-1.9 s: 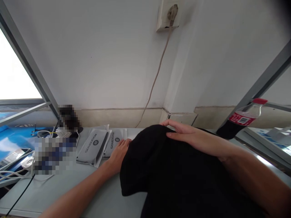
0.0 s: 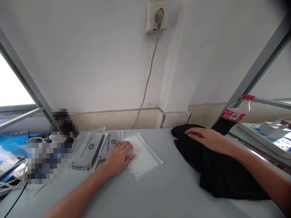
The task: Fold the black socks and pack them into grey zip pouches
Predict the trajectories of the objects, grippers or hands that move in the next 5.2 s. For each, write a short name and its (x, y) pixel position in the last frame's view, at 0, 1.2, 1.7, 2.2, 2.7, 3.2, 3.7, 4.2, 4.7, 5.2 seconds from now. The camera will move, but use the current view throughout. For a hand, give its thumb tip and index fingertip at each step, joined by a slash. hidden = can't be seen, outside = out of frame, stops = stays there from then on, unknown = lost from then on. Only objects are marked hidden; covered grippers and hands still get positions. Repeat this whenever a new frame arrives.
black fabric sock: (225, 165) (201, 152) stops
black fabric sock: hidden hidden hidden hidden hidden hidden hidden (162, 125) (154, 132) (143, 153)
frosted Rockbros zip pouch: (112, 144) (117, 167) (137, 178) (138, 183) (120, 160) (130, 173) (135, 150) (134, 149) (136, 155) (133, 163)
stack of empty frosted pouches: (143, 156) (138, 151) (131, 140) (131, 140) (131, 140) (131, 140) (131, 140) (131, 140) (131, 140) hidden
left hand: (134, 155)/(134, 148) (123, 145)/(120, 145) (135, 153)/(131, 156) (132, 146)/(127, 154) (112, 130)/(109, 138) (124, 136)/(121, 146) (120, 132)/(122, 137) (120, 134)/(121, 140) (121, 140)/(117, 134) (130, 153)/(131, 151)
right hand: (189, 134)/(185, 135) (145, 146)/(147, 146) (139, 142)/(140, 149) (135, 151)/(142, 158) (139, 151)/(145, 157) (135, 157)/(130, 158) (138, 145)/(131, 143) (164, 123)/(162, 122) (162, 124)/(158, 119) (142, 146)/(145, 143)

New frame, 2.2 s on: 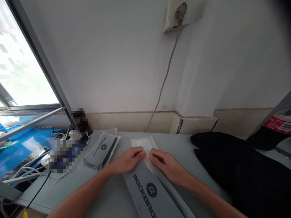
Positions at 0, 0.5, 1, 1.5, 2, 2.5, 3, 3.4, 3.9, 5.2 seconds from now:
black fabric sock: hidden hidden hidden hidden (180, 130) (171, 137) (157, 158) (154, 153) (158, 156) (171, 172)
frosted Rockbros zip pouch: (151, 191) (133, 164) (143, 178) (149, 154) (147, 154) (149, 159) (119, 182) stops
left hand: (145, 150)/(139, 158) (125, 131)/(122, 139) (137, 139)/(133, 148) (133, 134)/(135, 139) (132, 136)/(133, 142) (133, 142)/(130, 135) (143, 156)/(143, 155) (145, 162)/(144, 151) (132, 152)/(136, 149) (141, 154)/(147, 155)
right hand: (148, 155)/(156, 164) (154, 156)/(160, 163) (149, 162)/(143, 162) (153, 150)/(145, 146) (184, 129)/(181, 127) (181, 129)/(176, 123) (157, 151)/(159, 148) (158, 147)/(160, 155) (169, 139)/(167, 135) (173, 160)/(178, 157)

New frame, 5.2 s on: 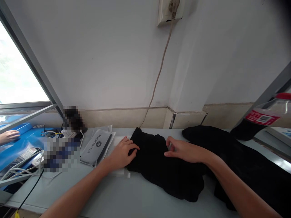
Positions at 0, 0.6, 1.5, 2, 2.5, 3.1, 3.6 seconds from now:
black fabric sock: (164, 165) (156, 165) (148, 153) (146, 150) (143, 151) (153, 153) (158, 151)
left hand: (135, 150)/(141, 150) (136, 150)/(134, 148) (131, 142)/(131, 137) (128, 140)/(127, 137) (127, 139)/(128, 137) (135, 150)/(136, 145) (128, 152)/(133, 147)
right hand: (166, 153)/(170, 150) (173, 154)/(175, 154) (170, 139)/(179, 145) (167, 143)/(170, 138) (162, 143)/(171, 147) (167, 133)/(168, 135) (168, 135)/(172, 129)

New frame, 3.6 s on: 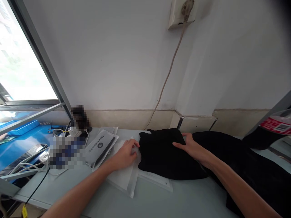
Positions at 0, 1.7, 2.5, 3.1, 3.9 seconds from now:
black fabric sock: (166, 155) (261, 183) (242, 167) stops
frosted Rockbros zip pouch: (124, 168) (128, 167) (128, 162) (142, 162) (151, 140)
stack of empty frosted pouches: (157, 180) (157, 180) (154, 161) (153, 163) (152, 140)
left hand: (133, 153)/(139, 149) (138, 151)/(143, 150) (133, 148)/(131, 142) (138, 152)/(137, 141) (139, 141)/(137, 135)
right hand: (175, 139)/(180, 133) (257, 155)/(253, 146) (161, 152)/(163, 157) (150, 152)/(149, 149) (157, 145)/(160, 138)

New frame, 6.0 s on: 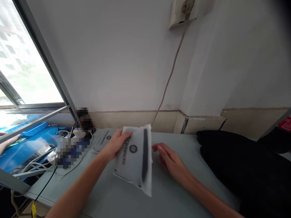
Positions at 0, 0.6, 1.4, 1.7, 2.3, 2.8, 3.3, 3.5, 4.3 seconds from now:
black fabric sock: hidden hidden hidden hidden hidden (176, 136) (175, 146) (175, 146) (175, 160)
frosted Rockbros zip pouch: (135, 157) (159, 190) (131, 160) (146, 181) (150, 164) (136, 139) (134, 146) (135, 146) (124, 143)
left hand: (132, 133)/(132, 133) (152, 158)/(147, 163) (124, 129)/(122, 135) (141, 143)/(138, 149) (134, 131)/(137, 135) (128, 128)/(130, 134) (128, 138)/(126, 128) (130, 140)/(130, 133) (142, 154)/(153, 148)
right hand: (159, 145)/(153, 150) (153, 152)/(160, 164) (154, 157)/(160, 170) (153, 157)/(148, 163) (155, 154)/(148, 155) (180, 136)/(176, 140) (178, 136)/(175, 136) (179, 136)/(176, 134) (169, 147)/(171, 142)

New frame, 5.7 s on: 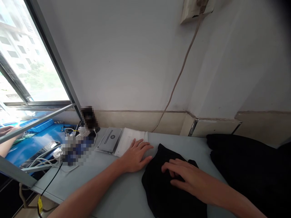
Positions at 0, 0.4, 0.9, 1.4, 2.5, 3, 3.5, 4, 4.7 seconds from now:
black fabric sock: (172, 185) (170, 174) (172, 174) (179, 171) (186, 183) (179, 187) (175, 185) (174, 185) (182, 183)
left hand: (152, 158)/(155, 148) (154, 163)/(155, 149) (151, 163)/(151, 153) (166, 183)/(159, 182) (174, 203)/(172, 171) (165, 182)/(168, 163) (165, 177)/(167, 154) (163, 168)/(167, 156) (156, 157)/(151, 136)
right hand: (172, 178)/(165, 175) (161, 170)/(162, 170) (176, 156)/(183, 164) (173, 152)/(171, 152) (181, 151)/(184, 145) (179, 149)/(179, 156) (177, 145)/(174, 149) unknown

